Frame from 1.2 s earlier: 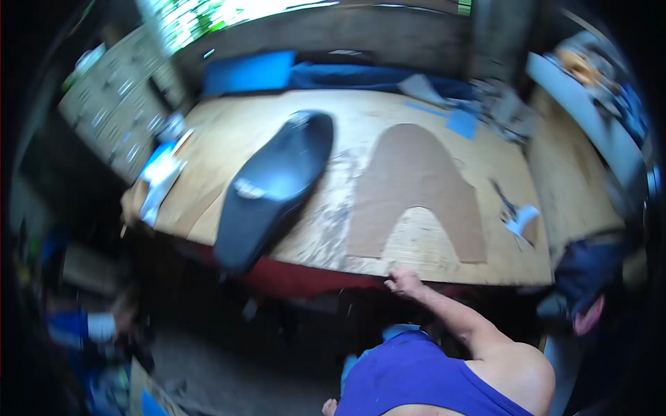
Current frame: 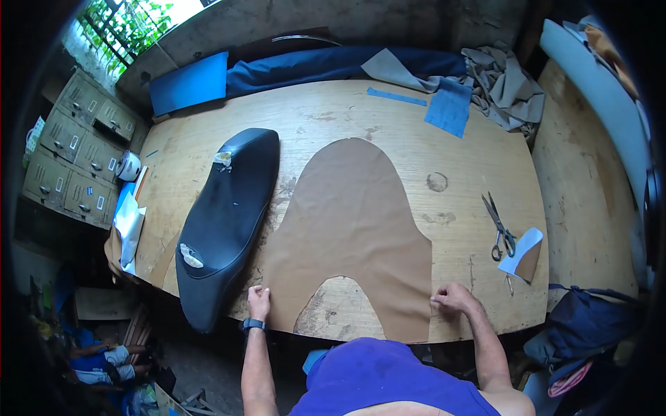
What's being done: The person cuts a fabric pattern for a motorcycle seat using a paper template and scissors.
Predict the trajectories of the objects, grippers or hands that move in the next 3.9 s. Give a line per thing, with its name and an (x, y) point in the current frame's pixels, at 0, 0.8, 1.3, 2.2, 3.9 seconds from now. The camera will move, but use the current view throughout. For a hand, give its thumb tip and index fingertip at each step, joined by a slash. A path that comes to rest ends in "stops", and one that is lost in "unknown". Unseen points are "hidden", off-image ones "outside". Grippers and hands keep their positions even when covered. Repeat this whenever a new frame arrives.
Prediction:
brown fabric seat cover piece: (351, 229) (377, 211) (392, 215) (392, 254) hidden
large metal scissors: (499, 228) (499, 228) (499, 228) (498, 232) (447, 295)
left hand: (268, 289)/(260, 289) (273, 258)/(268, 260) (336, 248)/(322, 242) (370, 285)/(367, 260) unknown
right hand: (436, 298)/(440, 298) (426, 180)/(432, 182) (390, 282)/(386, 284) (496, 252)/(504, 244) (436, 311)/(445, 318)

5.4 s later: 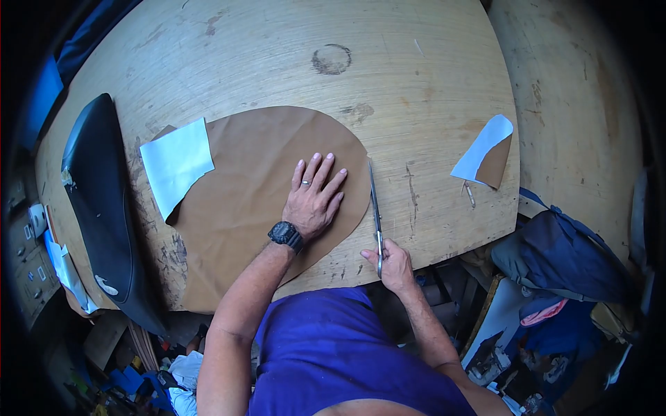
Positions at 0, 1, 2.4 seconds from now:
large metal scissors: (377, 220) (386, 206) (390, 189)
right hand: (362, 254)/(380, 257) (378, 240)/(397, 242) (388, 222)/(413, 223)

